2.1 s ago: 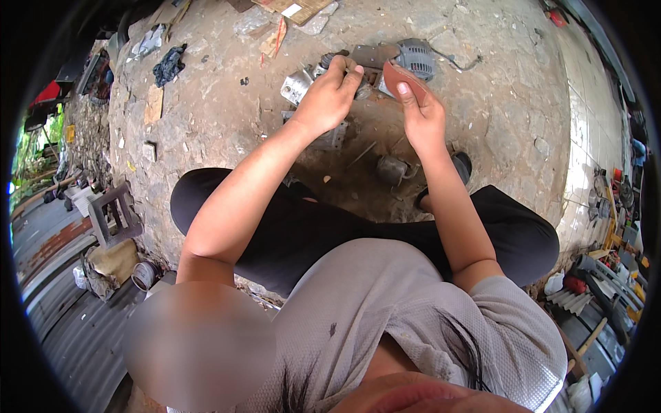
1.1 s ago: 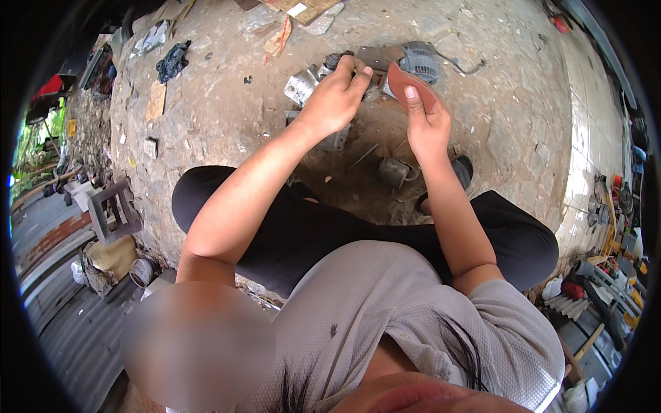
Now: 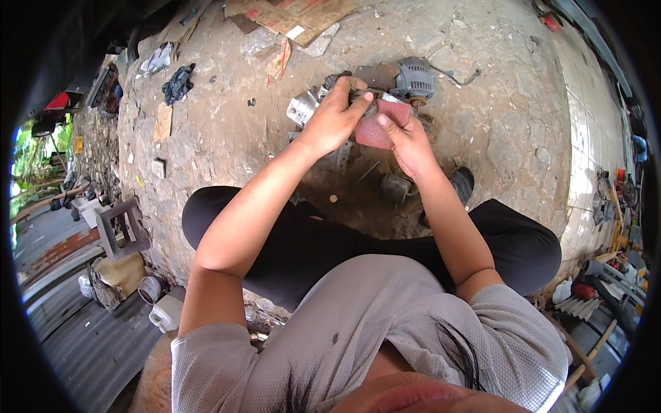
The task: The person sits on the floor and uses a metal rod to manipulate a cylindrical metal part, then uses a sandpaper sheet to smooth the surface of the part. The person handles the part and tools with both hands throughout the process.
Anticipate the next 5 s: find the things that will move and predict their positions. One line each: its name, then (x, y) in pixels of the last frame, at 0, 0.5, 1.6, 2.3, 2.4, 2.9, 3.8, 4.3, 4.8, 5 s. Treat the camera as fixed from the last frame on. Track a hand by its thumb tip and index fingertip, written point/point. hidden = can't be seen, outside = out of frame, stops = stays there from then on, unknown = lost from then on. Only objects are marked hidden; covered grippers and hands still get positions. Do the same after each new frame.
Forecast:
red sandpaper sheet: (379, 123) (404, 113) (396, 111) (389, 113) (400, 114) (395, 115) (392, 118) stops
dark cylindrical metal part: (362, 100) (376, 102) (367, 102) (368, 105) stops
left hand: (368, 96)/(362, 91) (382, 108)/(372, 88) (361, 90)/(356, 91) (363, 94)/(358, 95) stops
right hand: (382, 115)/(375, 108) (384, 116)/(392, 98) (387, 112)/(389, 92) (386, 114)/(386, 95) (389, 113)/(388, 93) (385, 116)/(384, 97) (386, 113)/(386, 99) (387, 113)/(386, 101) (388, 112)/(386, 100) (384, 115)/(382, 106)

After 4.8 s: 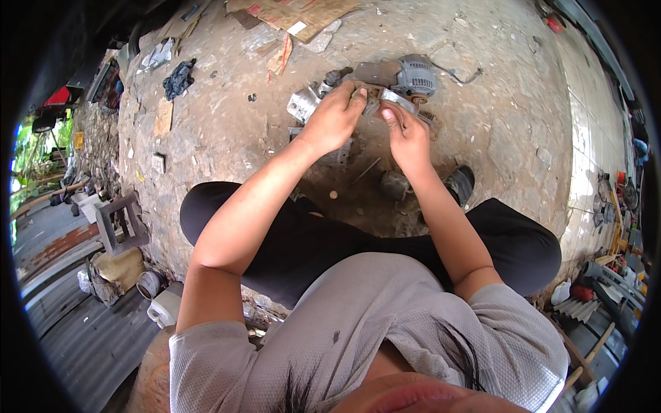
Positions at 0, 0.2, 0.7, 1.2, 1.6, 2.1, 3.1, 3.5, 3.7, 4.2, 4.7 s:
red sandpaper sheet: (395, 115) (394, 116) (387, 115) (388, 103) (382, 101) (385, 103) (383, 118) (387, 104) (386, 103) (395, 102) (405, 99)
dark cylindrical metal part: (370, 104) (370, 103) (369, 101) (368, 100) (369, 101) (368, 100) (365, 99) (366, 99) (360, 95) (375, 95) (383, 96)
right hand: (388, 107)/(386, 95) (385, 111)/(383, 102) (380, 115)/(387, 105) (383, 112)/(397, 84) (387, 113)/(387, 95) (395, 115)/(387, 91) (397, 119)/(386, 97) (398, 116)/(387, 91) (398, 116)/(386, 90) (398, 103)/(393, 87) (403, 100)/(400, 86)

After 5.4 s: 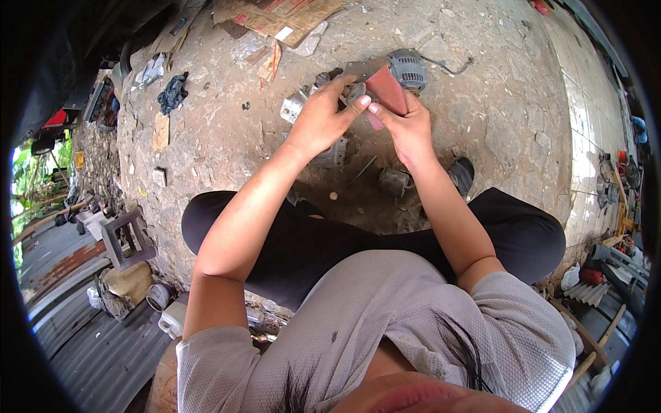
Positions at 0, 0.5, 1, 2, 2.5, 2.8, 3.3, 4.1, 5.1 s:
red sandpaper sheet: (385, 95) (378, 95) (365, 102) (363, 103) (364, 114) (363, 105) (365, 105) (354, 113) (353, 124)
dark cylindrical metal part: (355, 95) (350, 99) (345, 101) (336, 91) (342, 96) (341, 96) (344, 100) (342, 98) (338, 97)
left hand: (366, 100)/(352, 79) (351, 94)/(342, 93) (344, 93)/(337, 92) (329, 77)/(325, 83) (337, 82)/(333, 87) (334, 82)/(330, 84) (339, 89)/(330, 93) (336, 85)/(327, 88) (332, 85)/(323, 86)
right hand: (373, 105)/(379, 88) (376, 104)/(374, 87) (373, 113)/(365, 92) (373, 113)/(365, 88) (372, 115)/(364, 91) (371, 110)/(369, 86) (369, 112)/(370, 88) (365, 114)/(357, 92) (361, 112)/(351, 93)

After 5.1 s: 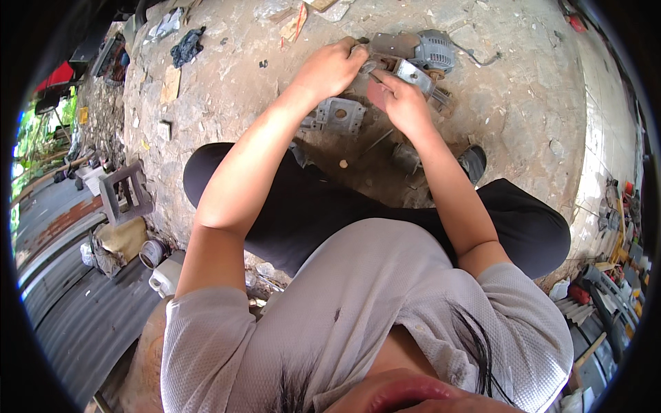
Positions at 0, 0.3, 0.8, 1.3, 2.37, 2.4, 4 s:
red sandpaper sheet: (378, 93) (380, 83) (377, 88) (376, 88) (391, 101) (393, 100) (391, 119)
left hand: (363, 49)/(352, 50) (363, 54)/(351, 53) (364, 57)/(353, 55) (363, 55)/(351, 53) (354, 52)/(343, 53) (354, 53)/(342, 52) (325, 97)/(323, 90)
right hand: (388, 82)/(380, 61) (387, 86)/(380, 64) (390, 86)/(383, 64) (391, 90)/(379, 67) (392, 99)/(389, 92) (395, 103)/(392, 97) (304, 109)/(298, 101)

